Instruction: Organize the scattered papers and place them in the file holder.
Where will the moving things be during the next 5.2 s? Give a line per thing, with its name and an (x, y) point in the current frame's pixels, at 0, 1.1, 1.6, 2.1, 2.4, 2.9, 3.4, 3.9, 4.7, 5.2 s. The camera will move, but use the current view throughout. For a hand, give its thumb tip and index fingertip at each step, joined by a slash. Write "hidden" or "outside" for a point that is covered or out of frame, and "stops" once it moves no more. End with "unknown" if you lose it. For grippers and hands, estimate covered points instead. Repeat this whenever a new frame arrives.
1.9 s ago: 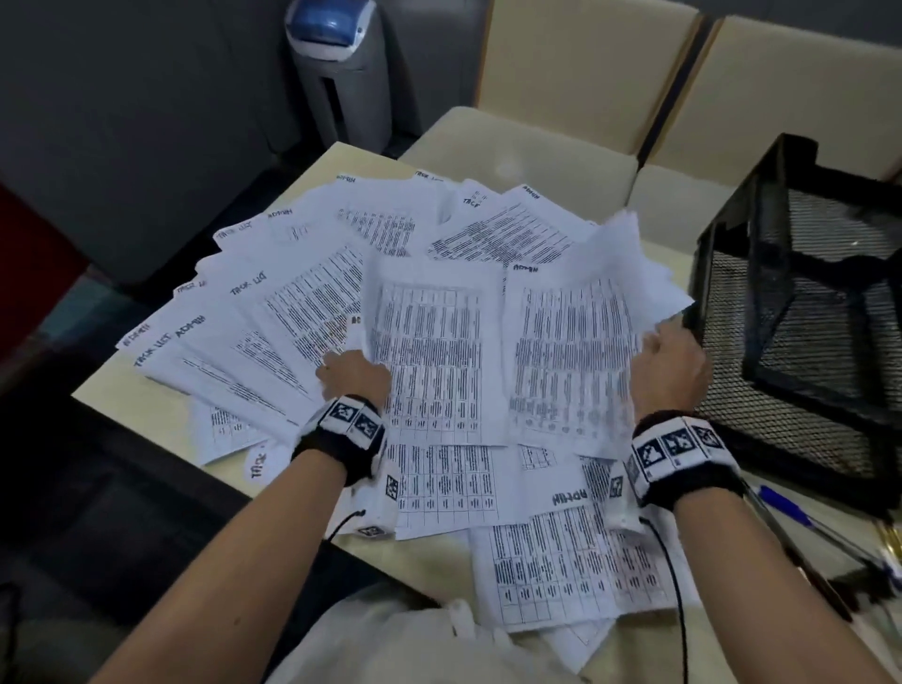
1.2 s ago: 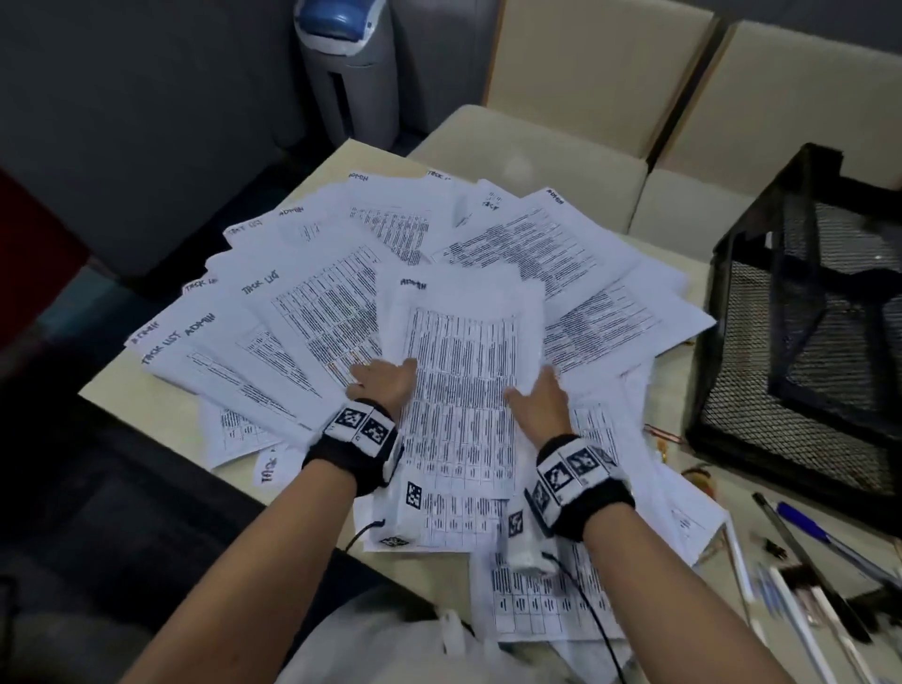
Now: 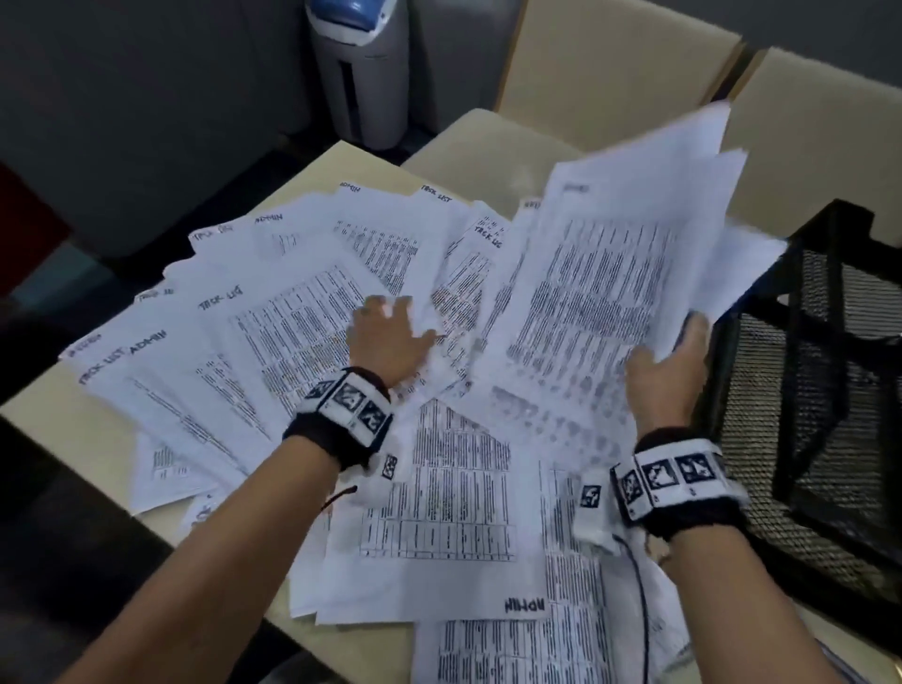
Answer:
stack of printed papers marked ADMIN: (599, 296) (422, 378) (571, 189) (506, 318) (508, 342) (846, 201) outside outside stops
stack of printed papers marked ADMIN: hidden hidden hidden hidden hidden hidden hidden hidden (506, 283) (396, 286)
left hand: (430, 326)/(402, 297) (349, 425)/(340, 416) (399, 265)/(411, 227) (436, 260)/(420, 241) (457, 337)/(441, 309) (818, 205)/(807, 179) (897, 465)/(886, 444) (655, 352)/(641, 306) (301, 403)/(221, 354) (217, 326)/(199, 326)
right hand: (652, 346)/(676, 314) (477, 408)/(476, 388) (673, 323)/(696, 288) (620, 340)/(640, 290) (615, 388)/(626, 353) outside outside outside (576, 331)/(574, 321) (453, 304)/(461, 308)

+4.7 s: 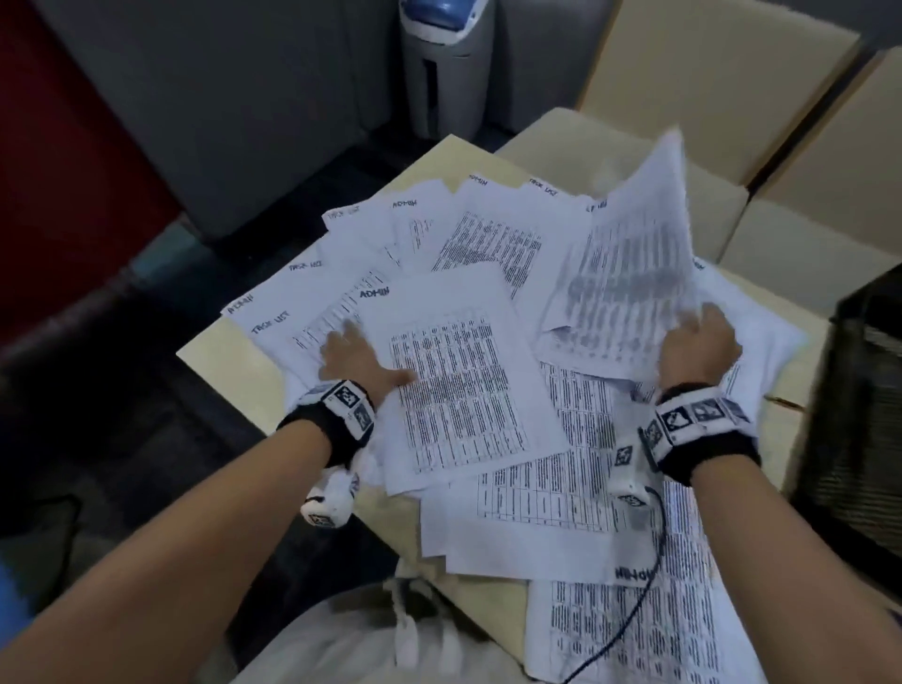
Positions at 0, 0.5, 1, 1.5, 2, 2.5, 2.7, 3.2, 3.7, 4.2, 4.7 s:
stack of printed papers marked ADMIN: (627, 275) (516, 273) (484, 230) (589, 142) (411, 313) (611, 93) (736, 90) (624, 266) (551, 231) (791, 180) (548, 383)
left hand: (424, 373)/(352, 323) (353, 297)/(334, 297) (394, 337)/(324, 330) (381, 363)/(299, 317) (327, 294)/(357, 337) (445, 211)/(426, 180) (505, 184)/(498, 124) (572, 200)/(573, 185) (492, 199)/(484, 221) (440, 338)/(416, 338) (488, 320)/(457, 360)
right hand: (701, 325)/(695, 316) (568, 293)/(571, 298) (544, 269)/(547, 248) (639, 225)/(636, 218) (472, 361)/(485, 328) (659, 208)/(687, 199) (750, 206)/(826, 194) (736, 257)/(765, 238) (619, 386)/(657, 363) (844, 294)/(844, 291) (597, 428)/(659, 426)

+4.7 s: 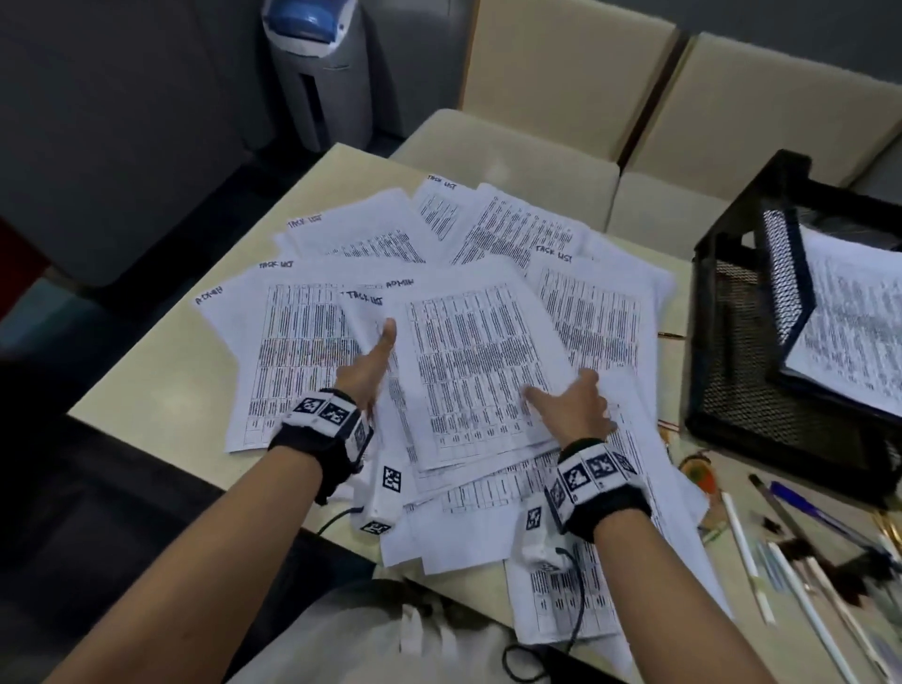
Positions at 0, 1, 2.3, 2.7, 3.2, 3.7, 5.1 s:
stack of printed papers marked ADMIN: (472, 360) (516, 308) (871, 318) stops
stack of papers marked TASK LIST: hidden hidden hidden (628, 539) (599, 528) (683, 398) (454, 268)
left hand: (401, 309)/(384, 357) (496, 276)/(479, 244) (835, 344)/(815, 314) (716, 314)/(704, 267) (498, 389)/(492, 404) (451, 429)/(401, 365) (407, 272)/(393, 283)
right hand: (522, 390)/(574, 377) (582, 306)/(623, 279) outside outside (629, 474)/(631, 449) (745, 327)/(749, 345) (515, 280)/(524, 261)

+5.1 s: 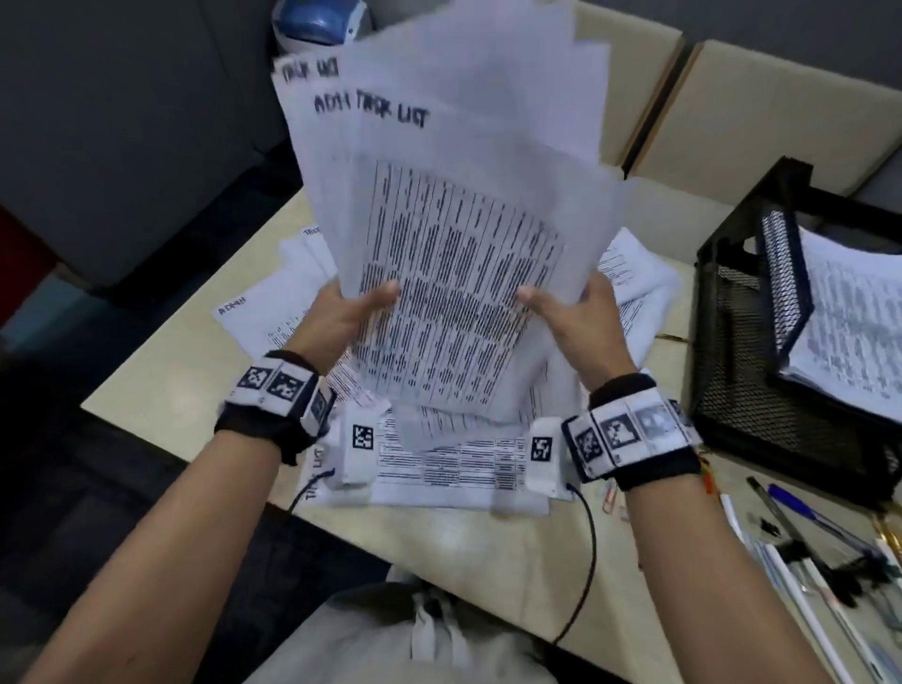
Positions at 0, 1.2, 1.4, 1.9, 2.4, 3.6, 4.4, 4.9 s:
stack of papers marked TASK LIST: (458, 268) (603, 351) (705, 411) (798, 435) (789, 419) stops
stack of papers marked TASK LIST: hidden hidden (573, 266) (573, 266) (575, 258) (667, 155) (477, 322) (580, 230)
left hand: (412, 272)/(398, 283) (571, 329)/(552, 335) (669, 380)/(649, 386) (739, 404)/(722, 389) (591, 313)/(569, 293) (480, 364)/(459, 338) (404, 334)/(400, 343) (446, 269)/(419, 316)
right hand: (517, 281)/(526, 262) (655, 420)/(665, 402) (780, 502)/(760, 485) (879, 471)/(854, 465) (702, 403)/(695, 396) (704, 225)/(728, 216) (550, 337)/(552, 312) (663, 265)/(699, 214)

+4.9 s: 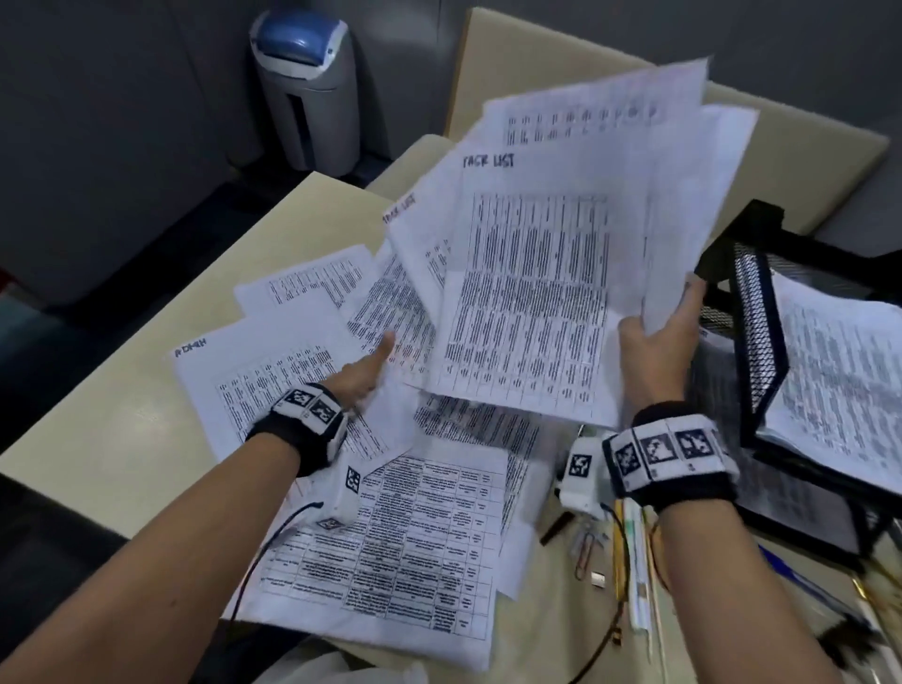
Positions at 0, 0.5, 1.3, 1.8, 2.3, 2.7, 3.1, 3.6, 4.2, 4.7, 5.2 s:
stack of papers marked TASK LIST: (550, 275) (496, 304) (525, 329) (682, 460) (740, 482) (729, 479) (739, 456) stops
stack of printed papers marked ADMIN: (268, 374) (268, 374) (268, 374) (268, 374) (268, 374) (268, 374) (271, 379) (333, 418) (342, 364) (348, 249) (390, 425)
left hand: (406, 319)/(382, 359) (440, 285)/(436, 288) (490, 338)/(488, 337) (663, 432)/(641, 424) (711, 464)/(696, 444) (615, 395)/(622, 399) (363, 364)/(329, 347) (329, 413)/(252, 369) (314, 368)/(247, 373) (294, 252)/(298, 252) (320, 408)/(301, 408)
right hand: (635, 318)/(672, 266) (570, 372)/(582, 342) (593, 374)/(605, 357) (796, 560)/(774, 541) (873, 541)/(859, 526) (835, 535)/(847, 523) (552, 397)/(537, 392) (451, 327)/(477, 325) (432, 418)/(420, 414) (447, 472)/(443, 473) (522, 491)/(537, 475)

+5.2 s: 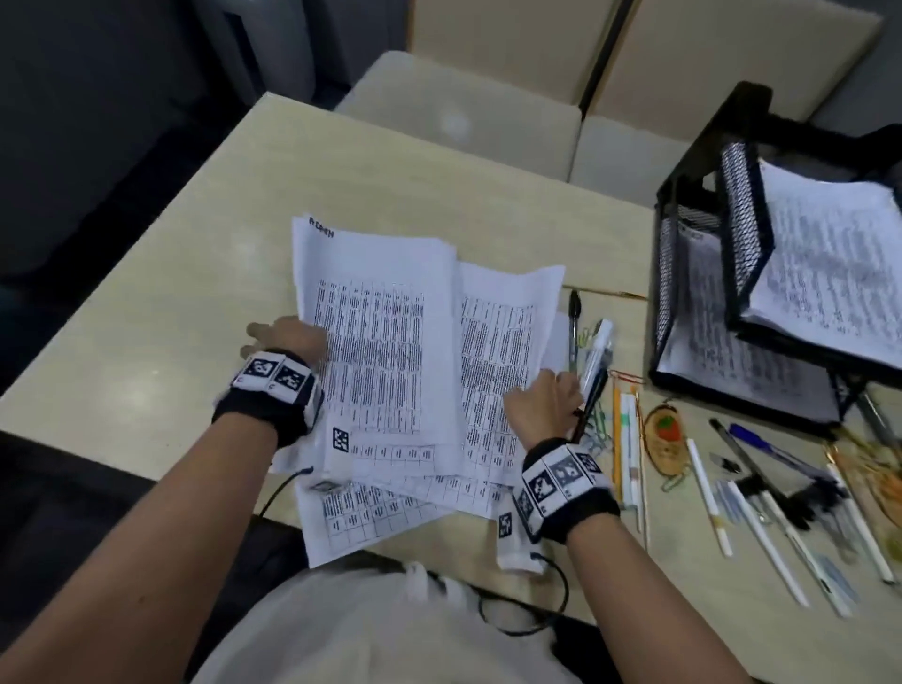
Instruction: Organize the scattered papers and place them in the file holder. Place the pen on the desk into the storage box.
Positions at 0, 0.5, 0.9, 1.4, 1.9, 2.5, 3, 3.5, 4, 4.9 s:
stack of printed papers marked ADMIN: (383, 353) (431, 387) (469, 199) (476, 256) (762, 147) (857, 254) (858, 264) stops
black ballpoint pen: (747, 463) (747, 463) (747, 463) (747, 463) (747, 463) (747, 463) (747, 463) (747, 463) (784, 411) (719, 385)
white pen: (803, 553) (803, 553) (803, 553) (803, 553) (803, 553) (803, 553) (803, 553) (803, 553) (803, 553) (747, 414)
left hand: (311, 339)/(292, 343) (381, 352)/(320, 358) (399, 201)/(382, 183) (444, 269)/(427, 236) (723, 82)/(718, 81) (780, 281)/(775, 249) (837, 329)/(825, 317) (724, 456)/(713, 456) (795, 447)/(792, 434) (774, 420)/(788, 440)
right hand: (518, 399)/(532, 384) (478, 378)/(514, 378) (532, 253)/(566, 215) (559, 299)/(570, 266) (822, 318)/(826, 286) outside (846, 447)/(837, 452) (778, 508)/(775, 500) (886, 477)/(899, 459) (797, 513)/(784, 523)

